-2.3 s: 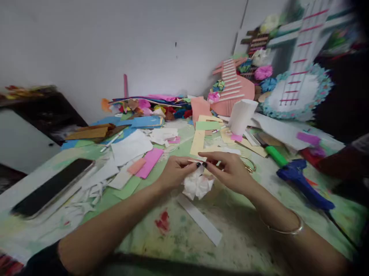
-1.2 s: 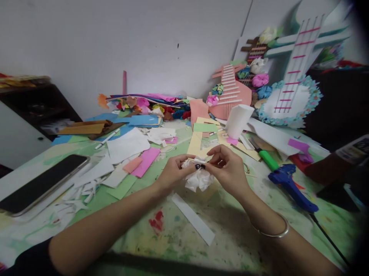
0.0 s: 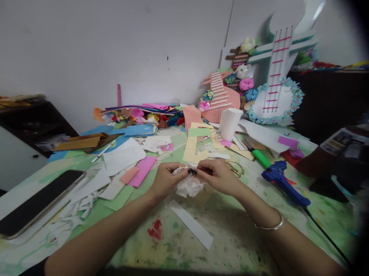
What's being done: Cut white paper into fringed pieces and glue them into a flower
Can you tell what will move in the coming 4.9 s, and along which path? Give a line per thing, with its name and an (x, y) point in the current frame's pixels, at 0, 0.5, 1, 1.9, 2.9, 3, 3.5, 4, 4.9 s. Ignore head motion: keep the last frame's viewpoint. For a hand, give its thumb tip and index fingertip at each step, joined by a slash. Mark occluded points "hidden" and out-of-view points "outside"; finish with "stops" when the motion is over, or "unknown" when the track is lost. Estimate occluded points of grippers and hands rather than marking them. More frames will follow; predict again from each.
right hand: (195, 171)/(200, 179) (196, 169)/(196, 176) (195, 170)/(195, 174) (196, 175)/(203, 176) (197, 167)/(200, 178) (198, 167)/(202, 179) (197, 166)/(194, 169) stops

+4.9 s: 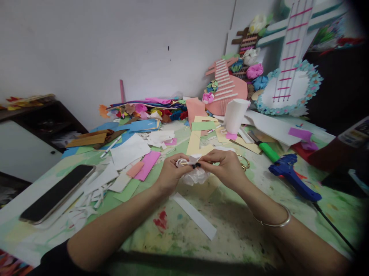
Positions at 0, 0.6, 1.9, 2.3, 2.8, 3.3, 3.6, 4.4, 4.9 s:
white paper flower with curled petals: (195, 172) (196, 172) (193, 167) (184, 161) (189, 164) (174, 149) (188, 143) (193, 147) (200, 154)
thin wooden stick: (214, 163) (215, 164) (216, 161) (225, 154) (215, 156) (222, 151) (225, 151) (247, 144) (225, 155)
left hand: (196, 167)/(191, 165) (197, 166)/(192, 165) (192, 164)/(189, 157) (186, 159)/(182, 154) (186, 167)/(189, 154) (173, 150)/(174, 137) (184, 146)/(188, 132) (190, 150)/(190, 139) (199, 157)/(199, 149)
right hand: (200, 162)/(196, 165) (200, 162)/(195, 163) (204, 161)/(194, 159) (220, 154)/(214, 153) (204, 158)/(203, 156) (216, 149)/(211, 149) (218, 149)/(213, 146) (228, 139)/(223, 143) (210, 153)/(203, 149)

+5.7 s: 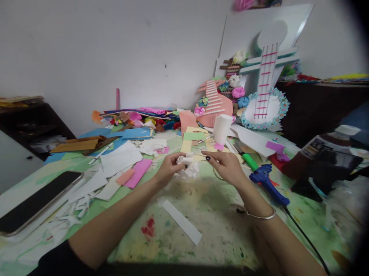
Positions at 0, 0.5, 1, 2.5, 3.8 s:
white paper flower with curled petals: (189, 167) (191, 173) (190, 172) (187, 178) (189, 179)
thin wooden stick: (217, 159) (215, 164) (212, 165) (208, 165) (209, 168)
left hand: (185, 168)/(190, 158) (188, 174)/(195, 163) (187, 171)/(192, 161) (193, 163)/(193, 166) (194, 167)/(194, 165)
right hand: (209, 156)/(203, 154) (209, 162)/(195, 152) (210, 164)/(196, 152) (200, 167)/(187, 158) (199, 166)/(193, 164)

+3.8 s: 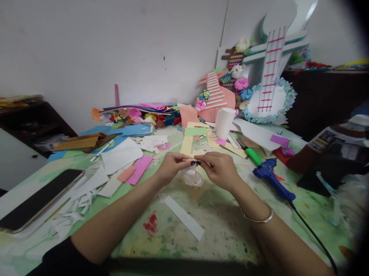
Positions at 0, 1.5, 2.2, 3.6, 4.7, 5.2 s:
white paper flower with curled petals: (191, 175) (192, 173) (190, 171) (193, 170) (192, 171) (192, 166)
left hand: (195, 163)/(196, 161) (194, 160)/(196, 158) (195, 163)/(194, 157) (193, 165)/(196, 161) (189, 161)/(192, 164) (192, 174)/(198, 159)
right hand: (200, 161)/(194, 159) (198, 160)/(202, 167) (198, 161)/(202, 172) (198, 162)/(200, 167) (199, 164)/(202, 167) (200, 160)/(202, 165)

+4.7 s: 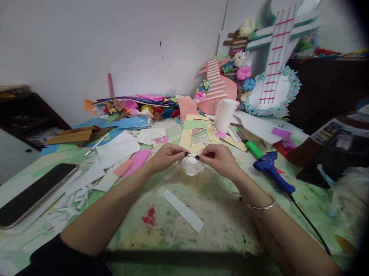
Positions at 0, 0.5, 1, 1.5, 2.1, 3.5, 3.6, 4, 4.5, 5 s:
white paper flower with curled petals: (191, 165) (191, 160) (192, 158) (191, 158) stops
left hand: (188, 154)/(191, 157) (191, 167)/(198, 152) (192, 156)/(191, 154) stops

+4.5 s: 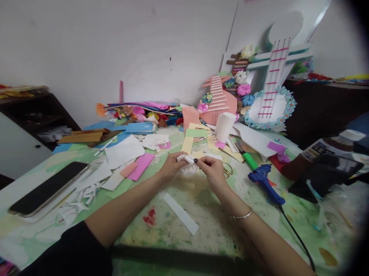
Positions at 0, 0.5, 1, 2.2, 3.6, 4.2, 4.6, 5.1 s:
white paper flower with curled petals: (189, 166) (188, 165) (189, 166) (190, 165) (174, 154) (169, 148) (175, 148) (175, 149)
thin wooden stick: hidden hidden hidden hidden (211, 157) (210, 159) (206, 180) (196, 182)
left hand: (192, 162)/(190, 161) (192, 161)/(190, 162) (192, 162)/(191, 162) (192, 161)/(191, 160) (172, 147)/(173, 147) (170, 156)/(167, 140) (174, 155)/(174, 146) (160, 146)/(164, 136)
right hand: (196, 160)/(198, 166) (196, 160)/(197, 165) (196, 160)/(197, 165) (196, 159)/(198, 165) (208, 158)/(204, 151) (209, 160)/(204, 152) (202, 166)/(199, 157) (200, 170)/(194, 161)

